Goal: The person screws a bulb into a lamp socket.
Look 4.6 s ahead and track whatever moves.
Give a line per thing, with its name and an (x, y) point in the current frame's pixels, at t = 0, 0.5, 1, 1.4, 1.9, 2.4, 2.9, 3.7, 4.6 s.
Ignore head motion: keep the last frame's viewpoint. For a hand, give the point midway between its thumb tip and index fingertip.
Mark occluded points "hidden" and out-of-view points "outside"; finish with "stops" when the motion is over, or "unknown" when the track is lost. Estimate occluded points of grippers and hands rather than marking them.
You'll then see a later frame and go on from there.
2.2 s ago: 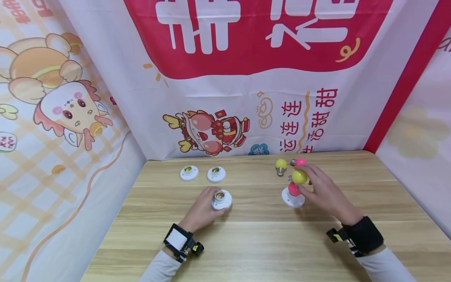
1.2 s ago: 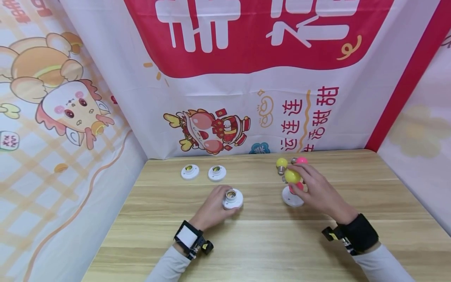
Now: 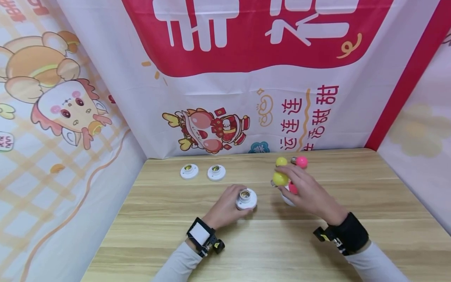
white lamp socket: (247, 199) (254, 200) (258, 198) stops
yellow bulb: (280, 179) (274, 181) (269, 180) (266, 179) (263, 184) (263, 187) stops
left hand: (246, 198) (252, 199) (257, 197) (260, 196) stops
right hand: (273, 180) (267, 181) (263, 181) (260, 180) (258, 184) (257, 188) stops

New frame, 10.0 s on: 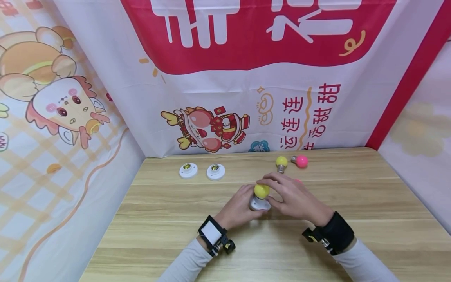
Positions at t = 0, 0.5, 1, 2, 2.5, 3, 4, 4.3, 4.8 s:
white lamp socket: (260, 203) (259, 203) (259, 203) (260, 203) (261, 202) (260, 201) (259, 198) (260, 198) (264, 194)

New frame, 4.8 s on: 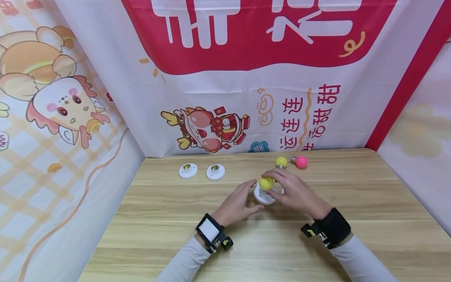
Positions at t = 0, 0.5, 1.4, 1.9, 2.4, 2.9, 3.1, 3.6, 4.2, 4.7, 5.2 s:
left hand: (257, 192) (256, 192) (255, 193) (243, 183) (222, 168) (214, 168) (214, 169) (214, 173) stops
right hand: (261, 184) (262, 187) (262, 186) (274, 172) (287, 164) (295, 162) stops

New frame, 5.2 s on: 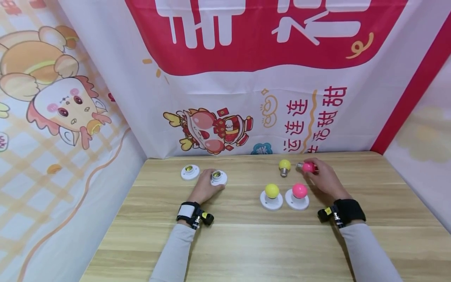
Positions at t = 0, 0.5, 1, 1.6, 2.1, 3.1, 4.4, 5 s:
white lamp socket: (219, 178) (222, 176) (228, 173) (237, 174) (246, 178) (260, 191) stops
pink bulb: (308, 167) (306, 161) (298, 160) (290, 161) (282, 164) (265, 177) stops
left hand: (217, 177) (220, 176) (227, 173) (236, 174) (246, 179) (262, 188) stops
right hand: (301, 166) (299, 160) (292, 158) (284, 160) (275, 165) (260, 178) stops

